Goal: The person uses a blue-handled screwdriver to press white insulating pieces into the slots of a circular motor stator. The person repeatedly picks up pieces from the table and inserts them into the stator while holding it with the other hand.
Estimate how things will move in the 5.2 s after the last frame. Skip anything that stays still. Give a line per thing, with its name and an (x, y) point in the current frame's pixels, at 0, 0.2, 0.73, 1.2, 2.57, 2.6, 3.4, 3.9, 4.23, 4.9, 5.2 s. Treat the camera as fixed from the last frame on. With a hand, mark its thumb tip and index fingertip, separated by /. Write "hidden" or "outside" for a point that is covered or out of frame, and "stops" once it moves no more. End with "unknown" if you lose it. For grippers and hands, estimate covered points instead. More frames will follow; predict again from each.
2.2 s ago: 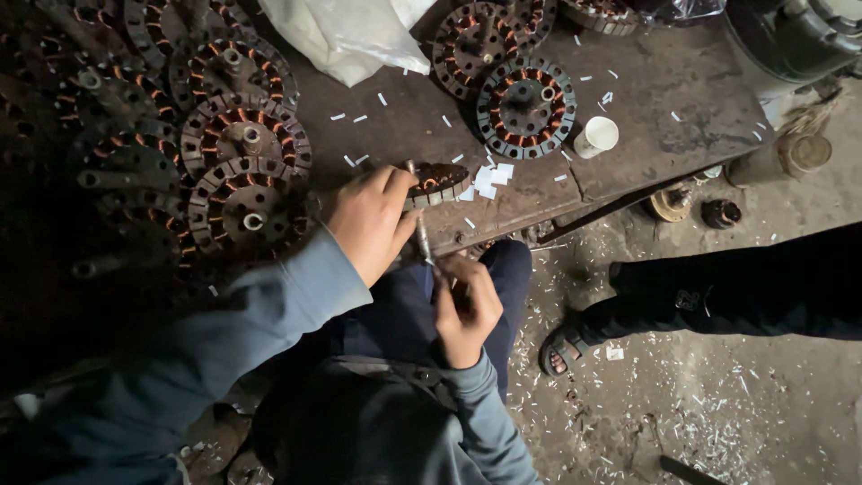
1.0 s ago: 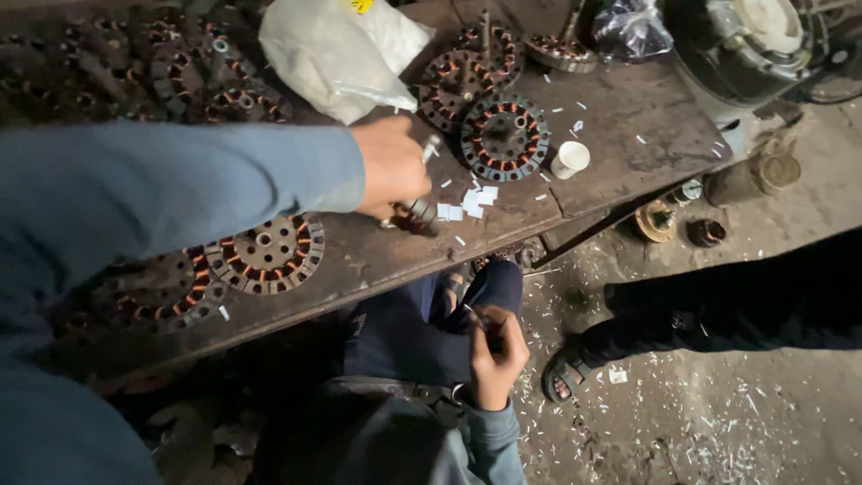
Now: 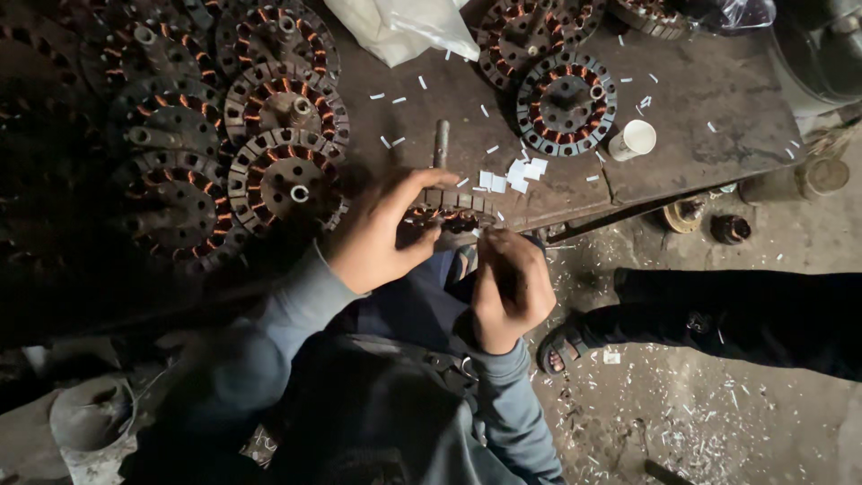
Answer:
copper-wound motor stator with shaft: (442, 210) (437, 207) (429, 214) (430, 216) (424, 224) (424, 224) (407, 232) (394, 236) (397, 248) (379, 250) (380, 244)
blue-handled screwdriver: hidden hidden hidden (454, 318) (442, 336) (440, 336) (431, 350) (461, 301) (479, 271) (513, 215) (518, 259)
white insulating piece: (477, 233) (473, 233) (461, 247) (451, 250) (441, 258) (440, 258) (428, 268) (416, 275) (435, 250) (468, 206) (460, 208)
left hand: (435, 228)/(447, 176) (432, 226)/(446, 172) (430, 231)/(437, 199) (428, 234)/(434, 202) (426, 242)/(433, 210) (424, 243)/(432, 211) (406, 250)/(416, 216) (391, 258)/(400, 217) (392, 273)/(400, 230) (372, 276)/(377, 226) (370, 272)/(375, 223)
right hand: (488, 248)/(499, 240) (482, 250)/(492, 240) (467, 249)/(471, 248) (458, 249)/(462, 253) (450, 257)/(452, 265) (450, 260)/(452, 265) (434, 274)/(436, 276) (427, 285)/(431, 280) (538, 436)/(557, 445) (465, 214)/(472, 197) (504, 266)/(500, 261)

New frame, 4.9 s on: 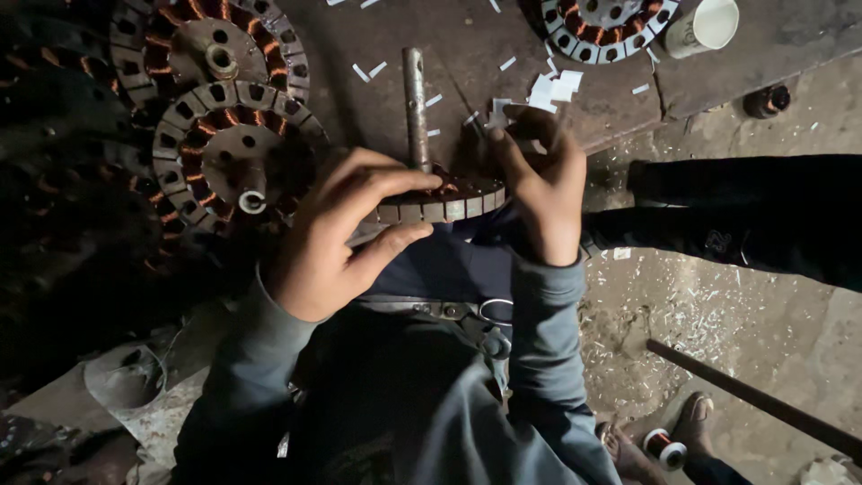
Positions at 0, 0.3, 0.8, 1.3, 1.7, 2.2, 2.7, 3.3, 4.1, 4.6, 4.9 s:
copper-wound motor stator with shaft: (434, 203) (433, 195) (427, 204) (414, 215) (420, 216) (432, 215) (440, 216) (428, 198) (416, 197) stops
blue-handled screwdriver: (558, 135) (561, 182) (516, 312) (529, 264) (530, 246) (536, 265) (577, 274) (647, 290) (508, 79) (501, 74) (501, 74)
white insulating piece: (497, 120) (489, 124) (489, 124) (489, 124) (489, 124) (489, 124) (489, 124) (489, 124) (500, 175) (508, 213) (457, 223)
left hand: (429, 230)/(429, 178) (425, 225)/(425, 174) (421, 232)/(423, 184) (415, 244)/(415, 196) (408, 243)/(420, 198) (432, 240)/(436, 196) (438, 237)/(445, 197) (423, 225)/(420, 177) (410, 221)/(404, 174) (417, 221)/(409, 172) (417, 225)/(414, 172)
right hand: (504, 138)/(510, 116) (547, 190)/(540, 184) (529, 354)/(530, 316) (553, 289)/(598, 297) (547, 249)/(606, 257) (547, 277)/(615, 290) (488, 306)/(499, 293) (596, 253)/(620, 228) (499, 138)/(495, 109) (518, 226)/(527, 210) (464, 232)/(470, 232)

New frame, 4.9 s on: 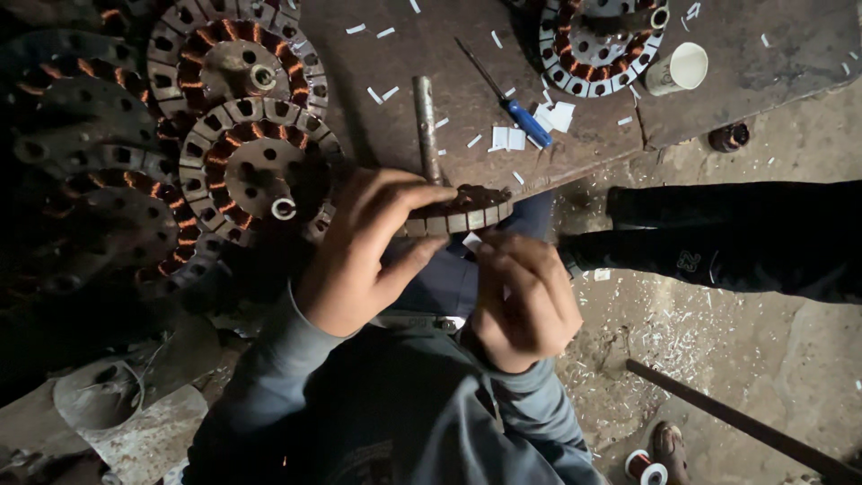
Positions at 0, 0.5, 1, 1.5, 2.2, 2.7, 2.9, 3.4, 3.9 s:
copper-wound motor stator with shaft: (444, 214) (447, 217) (453, 219) (462, 220) (470, 219) (458, 233) (449, 238) (436, 237) (435, 236)
left hand: (443, 241)/(446, 190) (439, 243)/(450, 192) (447, 246)/(457, 195) (443, 269)/(466, 196) (461, 270)/(477, 195) (463, 267)/(460, 212) (449, 275)/(453, 227) (434, 277)/(447, 241) (430, 275)/(443, 240)
right hand: (487, 249)/(496, 249) (471, 244)/(481, 251) (484, 251)/(496, 258) (483, 251)/(492, 252) (500, 259)/(500, 243) (493, 272)/(516, 255) (459, 280)/(511, 222) (456, 267)/(483, 240) (454, 264)/(479, 240)

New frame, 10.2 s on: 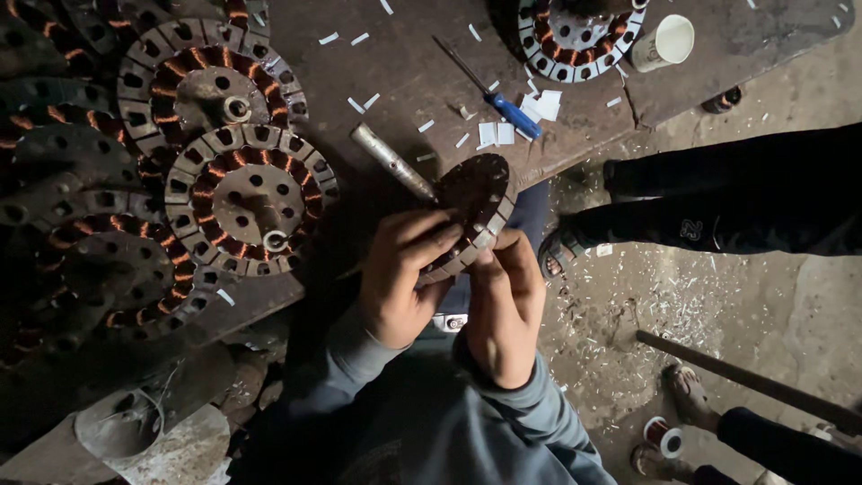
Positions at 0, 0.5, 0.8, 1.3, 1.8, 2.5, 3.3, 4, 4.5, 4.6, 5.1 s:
copper-wound motor stator with shaft: (465, 220) (472, 224) (480, 224) (489, 227) (464, 222) (439, 212) (441, 227) (452, 228) stops
left hand: (446, 259)/(451, 229) (467, 264)/(465, 239) (464, 265)/(473, 237) (464, 269)/(480, 239) (443, 253)/(448, 213) (417, 236)/(404, 198) (423, 246)/(413, 214) (426, 247)/(431, 214) (456, 259)/(451, 212) stops
right hand: (489, 255)/(478, 247) (485, 271)/(487, 266) (510, 273)/(504, 267) (506, 283)/(514, 281) (489, 270)/(494, 266) (466, 232)/(524, 175) (456, 237)/(516, 204) (463, 232)/(526, 202) (469, 241)/(530, 212) stops

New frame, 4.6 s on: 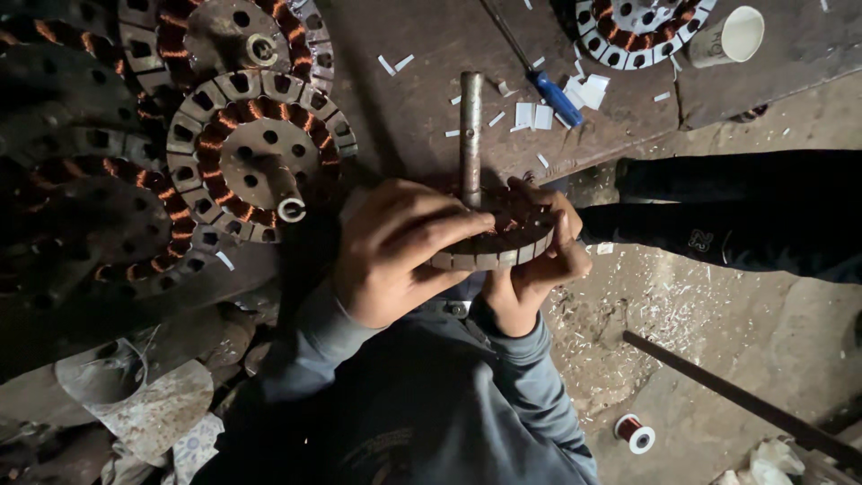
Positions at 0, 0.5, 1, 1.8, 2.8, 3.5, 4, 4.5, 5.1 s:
copper-wound motor stator with shaft: (481, 229) (479, 229) (482, 226) (483, 198) (481, 210) (474, 196) (467, 179) (458, 168) (478, 155)
left hand: (473, 265)/(483, 217) (473, 271)/(477, 216) (481, 256)/(478, 205) (492, 223)/(476, 187) (485, 248)/(480, 203) (478, 215)/(463, 173) (464, 183)/(449, 172) (455, 164)/(430, 146) (457, 154)/(457, 143)
right hand: (490, 243)/(566, 222) (496, 239)/(564, 215) (499, 234)/(568, 209) (497, 231)/(566, 191) (493, 228)/(551, 204) (482, 209)/(557, 162) (478, 190)/(535, 158) (469, 176)/(525, 143) (475, 170)/(534, 142)

